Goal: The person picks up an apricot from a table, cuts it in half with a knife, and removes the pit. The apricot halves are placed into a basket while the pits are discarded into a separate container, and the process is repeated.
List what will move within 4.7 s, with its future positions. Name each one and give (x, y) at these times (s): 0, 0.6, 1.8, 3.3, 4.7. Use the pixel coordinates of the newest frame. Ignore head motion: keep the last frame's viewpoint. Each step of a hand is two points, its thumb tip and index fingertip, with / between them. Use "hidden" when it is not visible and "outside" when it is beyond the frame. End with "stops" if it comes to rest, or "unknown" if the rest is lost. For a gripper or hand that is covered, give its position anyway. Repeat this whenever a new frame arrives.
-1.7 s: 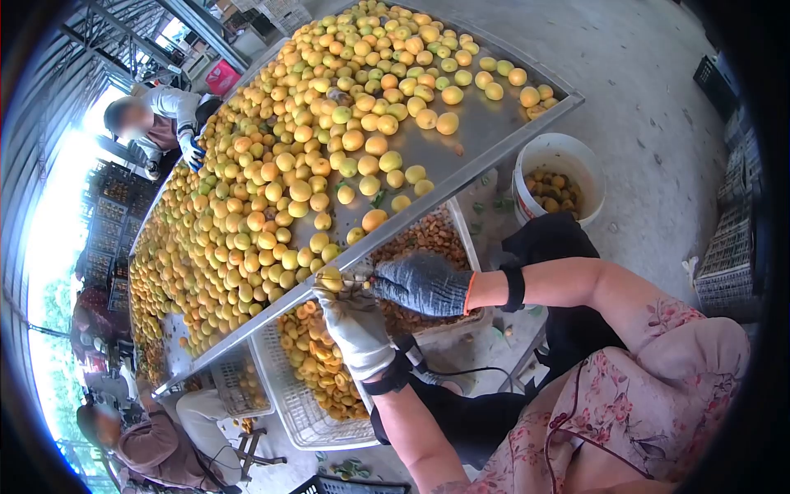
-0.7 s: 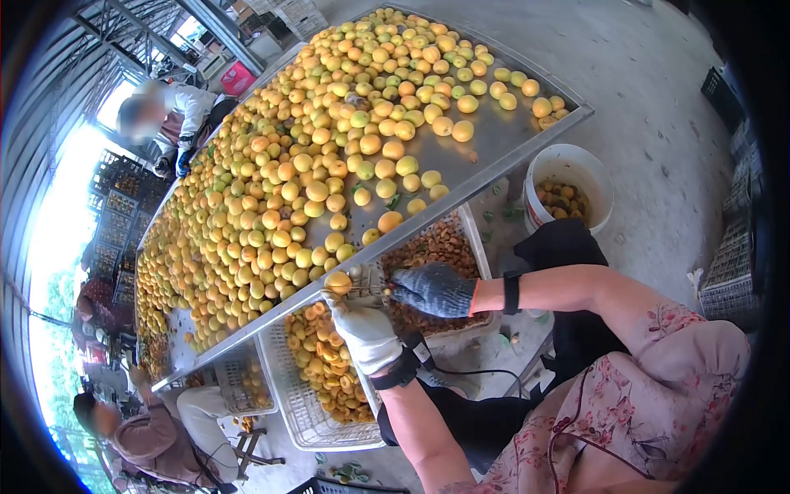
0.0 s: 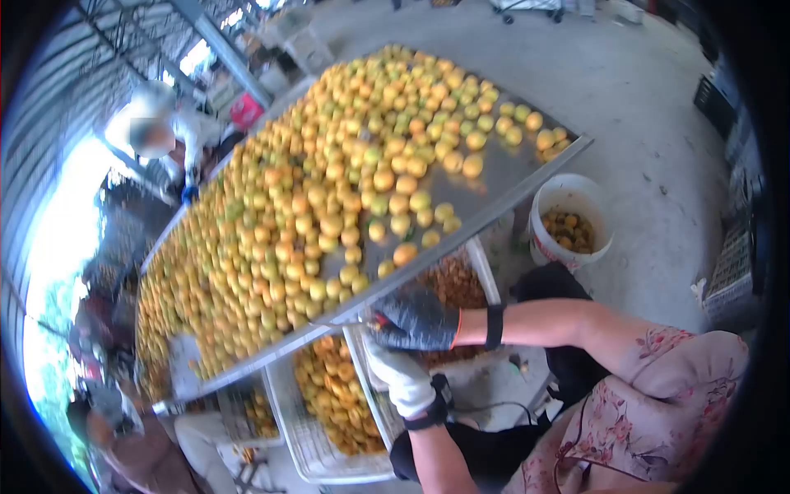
curved knife with red handle: (368, 322) (341, 317) (380, 260) (373, 335) (388, 344)
yellow apricot: (358, 331) (358, 347) (385, 338) (372, 340) (354, 373)
left hand: (368, 333)/(375, 314) (327, 375)/(322, 363) (353, 338)/(359, 315) (356, 338)/(372, 320) (344, 369)/(348, 362)
right hand: (373, 325)/(380, 318) (351, 339)/(340, 329) (354, 280)/(351, 272) (388, 339)/(379, 330) (394, 360)/(392, 344)

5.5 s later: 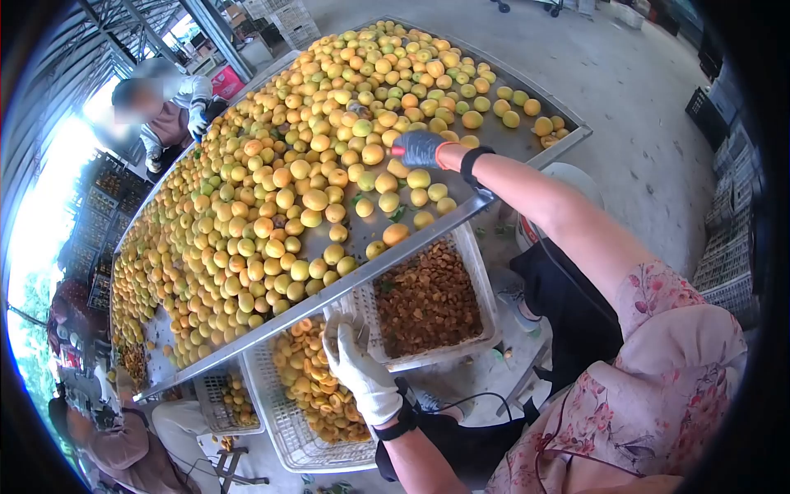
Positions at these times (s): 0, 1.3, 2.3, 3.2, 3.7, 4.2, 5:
curved knife with red handle: (395, 151) (371, 325) (375, 323) (375, 318) (391, 326) (384, 278) (345, 305)
yellow-orange apricot: hidden (332, 328) (343, 316) (353, 310) (306, 326) (325, 337) (357, 357)
left hand: (342, 331)/(341, 318) (315, 342)/(320, 307) (331, 333)/(348, 304) (333, 319)/(348, 295) (285, 340)/(311, 310) (377, 305)/(378, 289) (317, 354)/(345, 338)
right hand: (403, 162)/(403, 154) (385, 328)/(377, 329) (384, 334)/(378, 324) (391, 326)/(381, 321) (404, 332)/(402, 319) (375, 291)/(385, 288) (353, 330)/(339, 316)

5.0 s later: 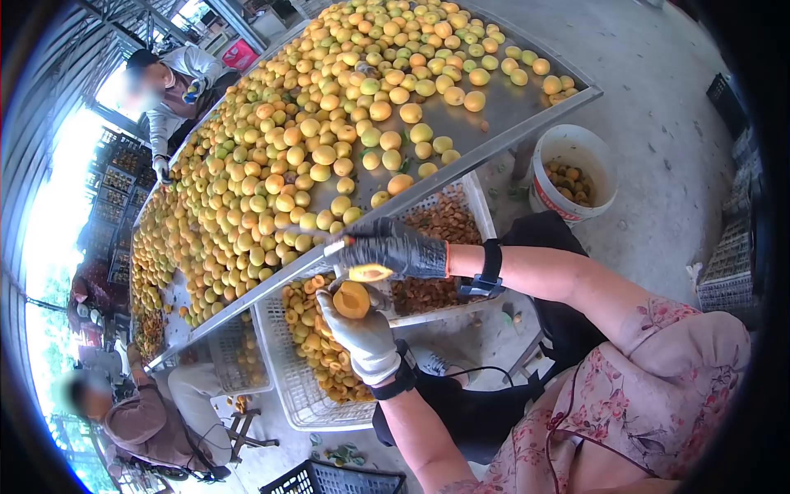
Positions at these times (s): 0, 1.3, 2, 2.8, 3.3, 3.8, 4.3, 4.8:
curved knife with red handle: (341, 245) (423, 138) (426, 141) (424, 144) (399, 179) (484, 146) (510, 129) (513, 121)
yellow-orange apricot: (352, 299) (394, 240) (410, 238) (410, 232) hidden hidden hidden hidden
left hand: (314, 296)/(342, 281) (380, 237)/(388, 224) (387, 232)/(396, 217) (390, 223)/(396, 216) (302, 329)/(296, 336) (325, 306)/(320, 310) (408, 284)/(403, 286) (407, 294)/(398, 292)
right hand: (347, 269)/(334, 256) (409, 150)/(412, 163) (400, 159)/(393, 161) (407, 148)/(409, 159) (400, 197)/(404, 195) (480, 170)/(474, 174) (501, 141)/(496, 147) (505, 132)/(501, 140)

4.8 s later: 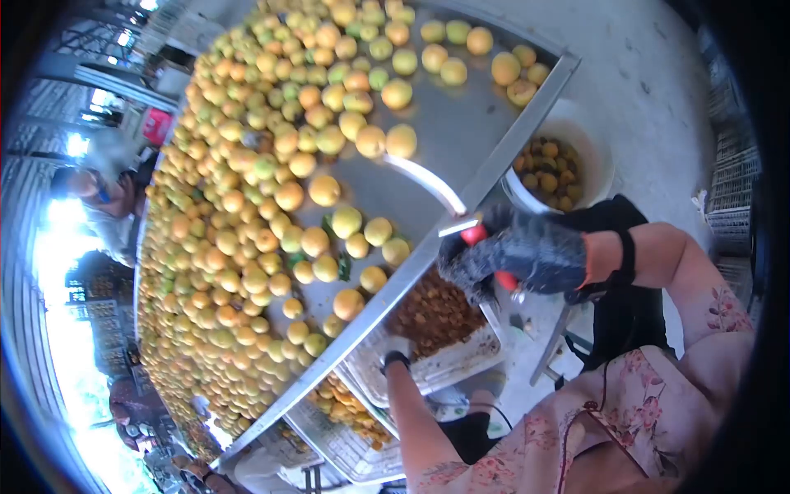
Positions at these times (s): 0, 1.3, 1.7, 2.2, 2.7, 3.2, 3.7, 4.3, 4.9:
curved knife with red handle: (468, 228) (396, 266) (372, 323) (363, 414) (360, 411) (357, 412) (360, 409) (359, 401) (347, 364)
large orange apricot: (348, 304) (348, 304) (295, 346) (323, 415) (324, 410) (324, 412) (332, 404) (333, 408) (368, 385)
left hand: (407, 341)/(399, 340) (342, 322)/(322, 304) (281, 370)/(278, 334) (328, 443)/(302, 412) (324, 432)/(312, 407) (311, 438)/(319, 401) (311, 428)/(328, 388) (321, 431)/(329, 399) (353, 410)/(348, 387)
right hand: (457, 267)/(453, 272) (399, 291)/(402, 291) (381, 348)/(377, 338) (376, 426)/(366, 410) (374, 420)/(371, 402) (371, 417)/(368, 405) (369, 418)/(369, 405) (367, 409)/(376, 394) (346, 379)/(355, 376)

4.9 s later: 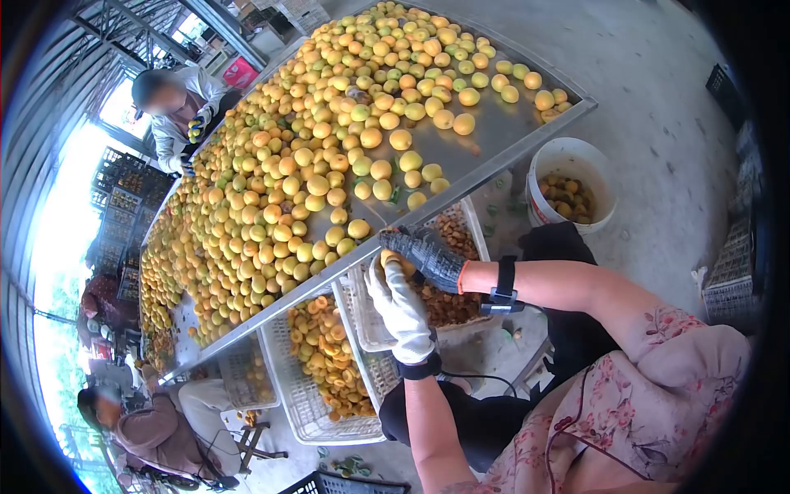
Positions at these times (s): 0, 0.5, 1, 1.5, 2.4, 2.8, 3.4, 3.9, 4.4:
curved knife with red handle: (388, 231) (365, 254) (366, 225) (360, 245) (387, 195) (393, 188) (386, 210) (365, 258) (354, 292)
large orange apricot: (394, 259) (386, 261) (379, 262) (363, 279) (384, 294) (396, 283) (399, 281) hidden hidden
left hand: (378, 267)/(377, 256) (362, 272)/(370, 256) (325, 305)/(357, 296) (356, 289)/(362, 274) (348, 287)/(361, 270) (356, 279)/(367, 254) (377, 266)/(384, 267) (383, 261)/(384, 250) (354, 263)/(355, 253)
right hand: (384, 237)/(385, 252) (363, 261)/(376, 255) (364, 239)/(352, 238) (356, 247)/(355, 264) (367, 196)/(373, 220) (369, 197)/(366, 206) (365, 224)/(361, 223) (347, 262)/(349, 254) (346, 289)/(351, 282)

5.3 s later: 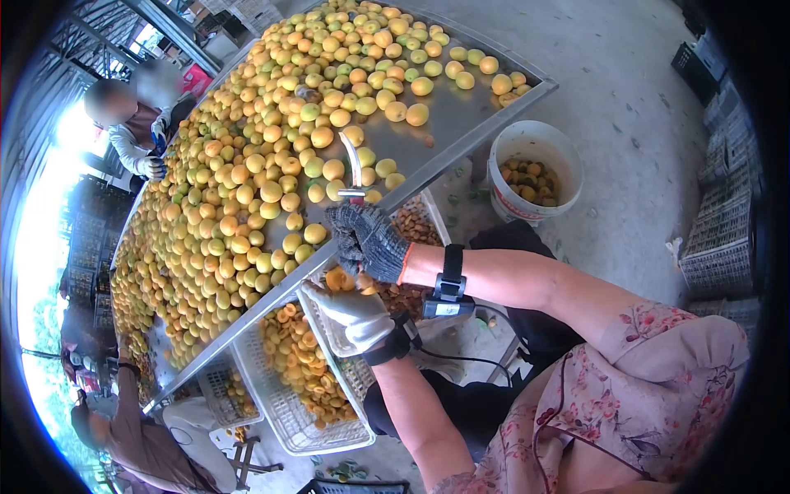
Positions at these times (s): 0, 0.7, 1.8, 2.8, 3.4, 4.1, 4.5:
curved knife with red handle: (355, 196) (340, 192) (339, 161) (330, 171) (314, 178) (320, 182) (324, 192)
small yellow-green apricot: hidden hidden hidden (239, 246) (190, 407) hidden hidden
left hand: (312, 279)/(311, 263) (245, 291)/(222, 297) (226, 241)/(221, 215) (249, 250)/(240, 231) (173, 393)/(158, 397) (253, 220)/(241, 207) (238, 213)/(228, 213)
right hand: (333, 210)/(342, 224) (325, 211)/(332, 218) (327, 177)/(337, 186) (318, 188)/(329, 193) (309, 195)/(320, 207) (307, 198)/(313, 205) (310, 206)/(319, 215)

